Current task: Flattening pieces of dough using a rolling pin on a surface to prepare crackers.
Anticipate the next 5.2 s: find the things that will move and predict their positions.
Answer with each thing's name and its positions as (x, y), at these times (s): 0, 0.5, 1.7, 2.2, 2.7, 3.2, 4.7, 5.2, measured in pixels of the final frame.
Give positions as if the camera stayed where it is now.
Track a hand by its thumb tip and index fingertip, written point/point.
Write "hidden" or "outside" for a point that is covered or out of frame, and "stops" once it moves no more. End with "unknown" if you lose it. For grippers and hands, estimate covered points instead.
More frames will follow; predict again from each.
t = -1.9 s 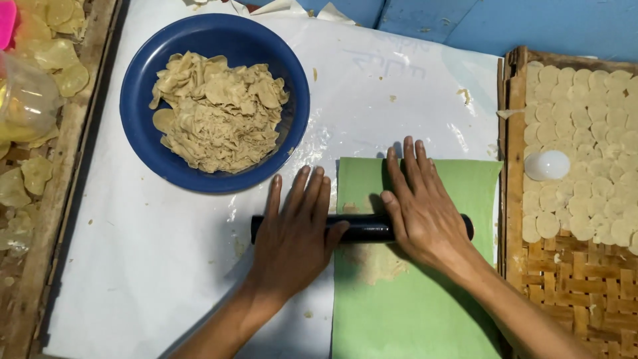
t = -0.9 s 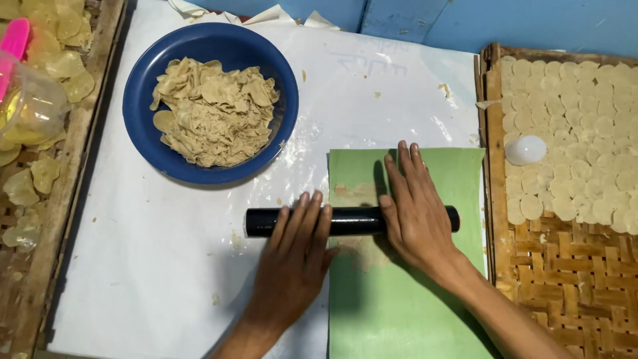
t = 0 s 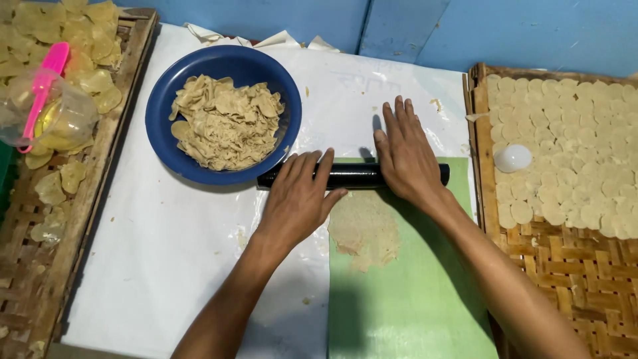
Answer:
black rolling pin: (353, 176) (361, 215) (373, 283) (374, 278) (380, 202) (381, 247) (323, 210) (358, 240)
light green plastic mat: (405, 257) (405, 257) (405, 257) (414, 227) (408, 228) stops
flattened dough sheet: (363, 225) (365, 229) (369, 212) (369, 212) (367, 186) (367, 200) (365, 207) (363, 198)
left hand: (342, 185)/(331, 148) (343, 223)/(338, 192) (351, 341)/(337, 297) (325, 287)/(338, 259) (356, 188)/(343, 157) (352, 268)/(341, 225) (293, 277)/(276, 251) (328, 255)/(325, 225)
right hand: (377, 133)/(385, 107) (380, 172)/(398, 144) outside/(410, 311) (400, 350)/(404, 321) (400, 170)/(408, 143) (407, 271)/(418, 230) (362, 238)/(362, 231) (389, 241)/(392, 213)

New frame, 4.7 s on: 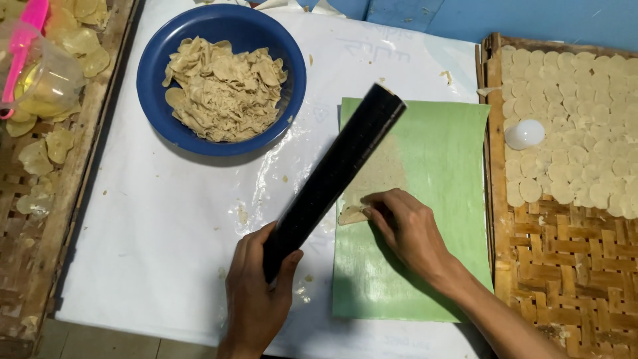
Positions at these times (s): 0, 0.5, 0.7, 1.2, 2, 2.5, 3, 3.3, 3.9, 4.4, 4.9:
black rolling pin: (327, 183) (363, 214) (362, 203) (361, 183) (361, 249) (370, 185) (364, 166) (373, 212) (370, 197) (375, 163) (373, 168)
light green plastic mat: (413, 204) (413, 204) (413, 204) (413, 204) (415, 200) (408, 190) stops
flattened dough sheet: (372, 179) (370, 170) (365, 170) (362, 160) (376, 174) (368, 164) (363, 153) (374, 170) (362, 178) stops
left hand: (297, 252)/(278, 225) (332, 230)/(329, 198) (342, 209)/(321, 170) (340, 181)/(320, 142) (343, 265)/(338, 227) (352, 190)/(342, 159) (352, 159)/(335, 123) (348, 255)/(339, 220) (347, 205)/(346, 174) (332, 184)/(334, 183) (339, 185)/(339, 170)
right hand: (367, 212)/(367, 205) (395, 214)/(399, 186) (385, 190)/(387, 150) (383, 166)/(398, 126) (390, 317)/(396, 285) (396, 187)/(398, 150) (389, 158)/(400, 122) (397, 259)/(404, 213) (385, 216)/(392, 180) (241, 96)/(247, 95) (253, 74)/(256, 72)

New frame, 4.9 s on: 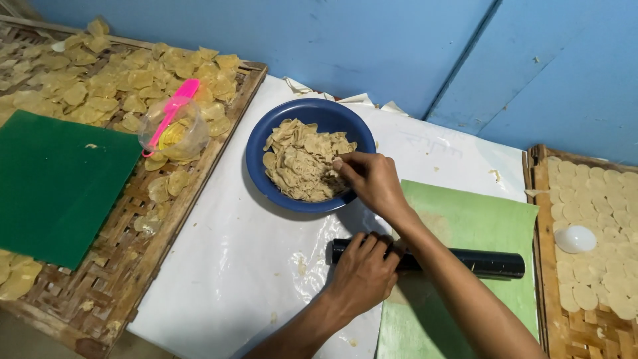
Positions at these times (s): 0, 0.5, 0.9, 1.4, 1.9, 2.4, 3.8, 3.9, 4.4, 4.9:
black rolling pin: (428, 258) (428, 257) (426, 246) (391, 197) (391, 196) (399, 227) (409, 254) (409, 252) (413, 250) (410, 285)
light green plastic mat: (463, 283) (463, 283) (463, 283) (463, 283) (470, 287) (459, 328) (454, 343) stops
flattened dough sheet: (433, 236) (433, 236) (433, 236) (433, 236) (433, 236) (430, 312) (418, 300) (418, 307) (415, 311) (411, 314)
small dough piece: (337, 166) (354, 168) (375, 156) (422, 211) (417, 215) (417, 215) (406, 234) hidden hidden hidden
left hand: (393, 269)/(394, 255) (403, 269)/(401, 246) (400, 258)/(395, 234) (380, 225)/(358, 204) (378, 226)/(356, 204) (377, 253)/(361, 224) (400, 252)/(386, 217) (400, 237)/(386, 204) (388, 258)/(389, 230) (392, 298)/(381, 258)
right hand: (337, 166)/(338, 164) (353, 168)/(352, 169) (376, 160)/(376, 144) (428, 214)/(429, 209) (438, 199)/(429, 190) (428, 246)/(427, 235) (427, 238)/(428, 206) (427, 223)/(427, 194) (444, 221)/(439, 199) (435, 293)/(433, 254)

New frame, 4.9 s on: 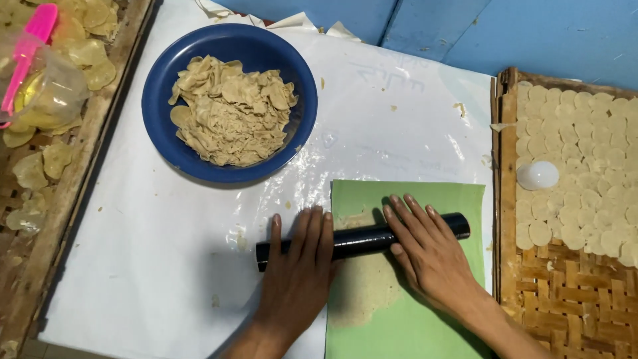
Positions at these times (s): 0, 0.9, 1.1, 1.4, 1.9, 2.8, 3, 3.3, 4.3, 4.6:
black rolling pin: (363, 240) (361, 254) (364, 267) (358, 255) (358, 211) (356, 234) (352, 243) (346, 201) (326, 158) (322, 155)
light green plastic mat: (407, 287) (391, 270) (398, 282) (396, 294) (396, 294) (396, 294) (396, 294) (396, 294) (398, 284) (402, 300)
flattened dough sheet: (363, 270) (354, 231) (356, 285) (346, 285) (354, 267) (351, 277) (349, 274) (348, 259) (356, 257) (359, 278)
left hand: (343, 255)/(329, 214) (323, 271)/(333, 244) (323, 288)/(336, 257) (326, 273)/(323, 240) (328, 189)/(311, 154) (325, 260)/(312, 225) (321, 267)/(312, 236) (324, 199)/(300, 163) (309, 187)/(291, 162) (291, 193)/(287, 187)
right hand: (390, 245)/(389, 203) (385, 183)/(382, 154) (378, 202)/(360, 177) (372, 268)/(373, 230) (361, 185)/(362, 154) (376, 234)/(372, 203) (365, 253)/(368, 214) (352, 177)/(352, 144) (367, 176)/(371, 177) (372, 201)/(368, 196)

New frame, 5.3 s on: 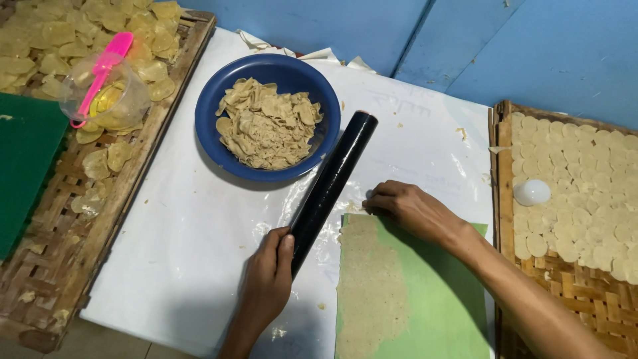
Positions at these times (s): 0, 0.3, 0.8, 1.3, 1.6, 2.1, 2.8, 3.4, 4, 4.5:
black rolling pin: (323, 197) (314, 204) (315, 202) (344, 211) (368, 237) (377, 247) (375, 234) (372, 224) (364, 180) (369, 181)
light green plastic mat: (412, 313) (412, 313) (412, 313) (412, 313) (411, 309) (412, 294) stops
flattened dough sheet: (373, 286) (373, 286) (373, 286) (373, 286) (371, 278) (371, 269) (368, 260) (368, 262) (373, 270) (373, 270)
thin dough scrap: (359, 207) (376, 222) (364, 250) (369, 249) hidden hidden hidden hidden hidden hidden
left hand: (287, 241)/(296, 238) (277, 254)/(290, 252) (282, 253)/(291, 248) (315, 269)/(300, 246) (323, 279)/(311, 242) (340, 263)/(346, 230) (352, 247)/(336, 205) (348, 244)/(342, 204) (334, 192)/(334, 163) (332, 191)/(332, 181)
right hand: (377, 212)/(364, 205) (388, 226)/(380, 220) (379, 275)/(367, 248) (388, 252)/(389, 247) (416, 218)/(414, 216) (426, 222)/(421, 204) (381, 237)/(388, 199) (380, 204)/(382, 172) (391, 111)/(389, 102) (308, 116)/(301, 110)

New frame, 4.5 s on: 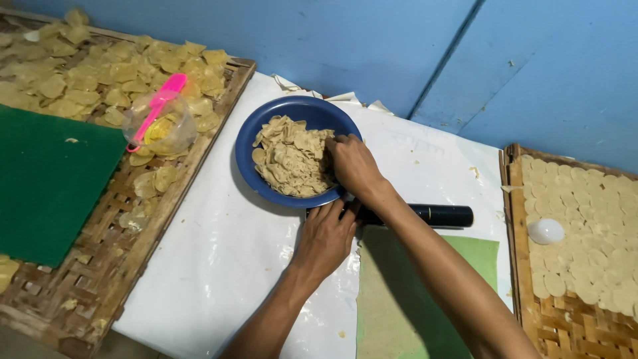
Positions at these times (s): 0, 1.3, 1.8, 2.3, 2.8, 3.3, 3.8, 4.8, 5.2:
black rolling pin: (389, 213) (389, 214) (389, 215) (391, 214) (388, 216) (388, 216) (387, 215) (423, 269) (421, 256)
flattened dough sheet: (391, 296) (391, 296) (391, 296) (391, 296) (391, 296) (391, 296) (391, 296) (401, 313) (398, 310)
small dough piece: hidden hidden (346, 160) (348, 172) (380, 190) (403, 255) (400, 255) hidden hidden
left hand: (354, 221)/(354, 212) (355, 220)/(353, 210) (360, 220)/(357, 202) (361, 220)/(357, 204) (363, 224)/(360, 198) (365, 227)/(362, 199) (359, 226)/(359, 197) (385, 277)/(395, 248) (404, 251)/(388, 220)
right hand: (333, 154)/(327, 148) (333, 154)/(326, 144) (350, 165)/(348, 161) (359, 170)/(360, 168) (384, 195)/(381, 188) (408, 262)/(405, 259) (410, 266)/(405, 261) (429, 258)/(436, 229) (424, 237)/(427, 212)

